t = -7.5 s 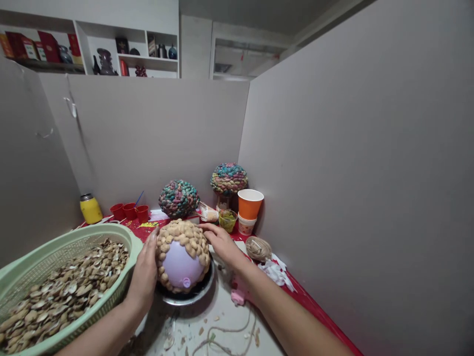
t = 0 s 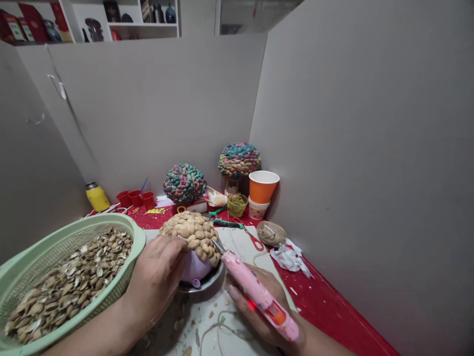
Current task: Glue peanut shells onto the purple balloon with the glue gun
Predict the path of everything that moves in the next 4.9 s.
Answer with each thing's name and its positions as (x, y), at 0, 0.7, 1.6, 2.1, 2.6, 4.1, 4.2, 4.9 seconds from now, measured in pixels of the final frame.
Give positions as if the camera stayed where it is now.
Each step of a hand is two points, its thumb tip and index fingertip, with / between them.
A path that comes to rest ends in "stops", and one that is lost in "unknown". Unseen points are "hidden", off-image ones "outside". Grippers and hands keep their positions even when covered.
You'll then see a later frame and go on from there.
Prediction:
pink hot glue gun: (256, 293) (269, 298) (253, 298) (251, 299) hidden (243, 311) stops
peanut shell half: hidden (203, 286) (221, 304) (220, 301) (190, 262) stops
left hand: (183, 254)/(190, 250) (201, 288)/(198, 277) (219, 307)/(214, 294) (218, 308)/(210, 293) (188, 268)/(173, 262) stops
right hand: (234, 283)/(222, 273) (234, 287)/(238, 304) (226, 302)/(238, 312) (225, 304)/(233, 314) unknown

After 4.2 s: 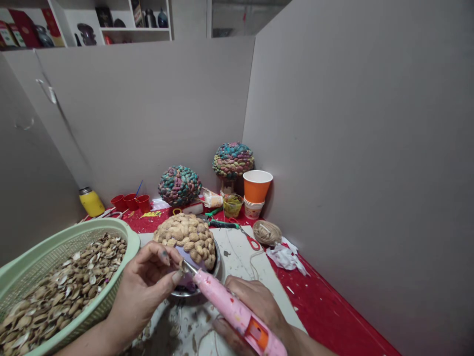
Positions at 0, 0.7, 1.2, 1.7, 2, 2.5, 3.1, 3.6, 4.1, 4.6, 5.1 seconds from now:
peanut shell half: (184, 267) (183, 265) (182, 264) (180, 262) (179, 261) (177, 259) (177, 259) (179, 259) (184, 266) (184, 263) (183, 262)
left hand: (182, 273)/(166, 269) (181, 270)/(166, 267) (178, 270)/(164, 263) (177, 268)/(163, 260) (175, 267)/(161, 261) (173, 267)/(158, 260) (174, 266)/(159, 259) (175, 266)/(160, 260) (183, 270)/(169, 263) (182, 267)/(170, 260) (179, 266)/(167, 259)

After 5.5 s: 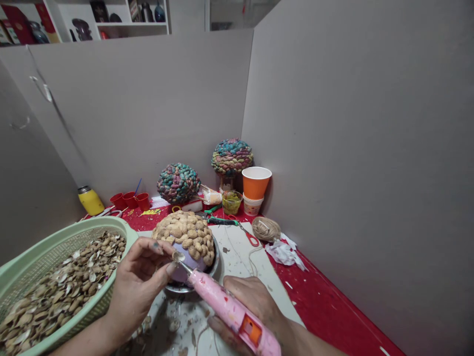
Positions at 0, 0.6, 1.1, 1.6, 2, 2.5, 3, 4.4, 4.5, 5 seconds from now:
pink hot glue gun: (231, 312) (232, 310) (256, 245) (243, 256) (242, 245) stops
peanut shell half: (178, 256) (175, 256) (153, 243) (157, 250) (163, 257) hidden hidden hidden hidden hidden
left hand: (173, 261)/(161, 256) (172, 262)/(159, 255) (147, 251)/(133, 247) (150, 261)/(145, 251) (160, 266)/(163, 258) (170, 260)/(179, 253) (172, 261)/(183, 252) (172, 261)/(178, 259) stops
right hand: (214, 313)/(231, 325) (214, 314)/(229, 323) (237, 247)/(244, 257) (248, 269)/(253, 262) (228, 242)/(227, 234) (183, 213)/(176, 213) (185, 214)/(176, 213) (186, 217)/(177, 214) stops

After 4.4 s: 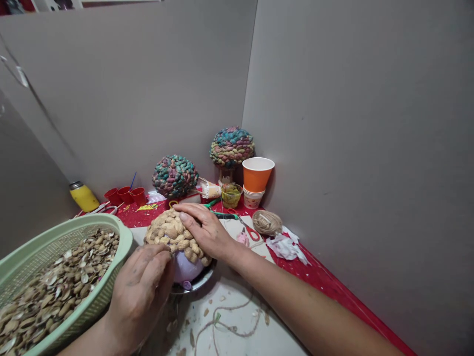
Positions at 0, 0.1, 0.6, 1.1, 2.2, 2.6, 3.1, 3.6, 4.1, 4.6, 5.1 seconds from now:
left hand: (166, 262)/(172, 261) (166, 262)/(173, 260) (167, 262)/(175, 259) (159, 258)/(164, 251) (161, 244)/(163, 222) stops
right hand: (181, 214)/(172, 211) (181, 214)/(172, 211) (181, 216)/(172, 210) (182, 216)/(172, 211) (171, 261)/(163, 260) (171, 261)/(166, 260) (169, 261)/(170, 269) (173, 260)/(170, 267) (174, 258)/(171, 265) (180, 257)/(170, 262) (191, 250)/(193, 217)

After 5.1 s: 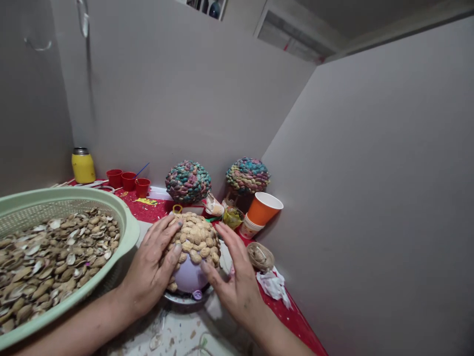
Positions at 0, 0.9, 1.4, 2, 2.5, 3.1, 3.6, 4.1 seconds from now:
pink hot glue gun: (260, 287) (260, 287) (260, 287) (260, 287) (243, 284) (308, 276) (287, 271) (261, 288)
left hand: (175, 246)/(182, 223) (175, 248)/(182, 224) (175, 247)/(181, 224) (182, 305)/(194, 270) outside outside outside outside
right hand: (207, 261)/(218, 229) (196, 264)/(205, 227) (198, 256)/(205, 226) (250, 239)/(241, 226) (246, 297)/(241, 276) (293, 282)/(275, 270) (258, 258)/(240, 265) (236, 284)/(230, 291)

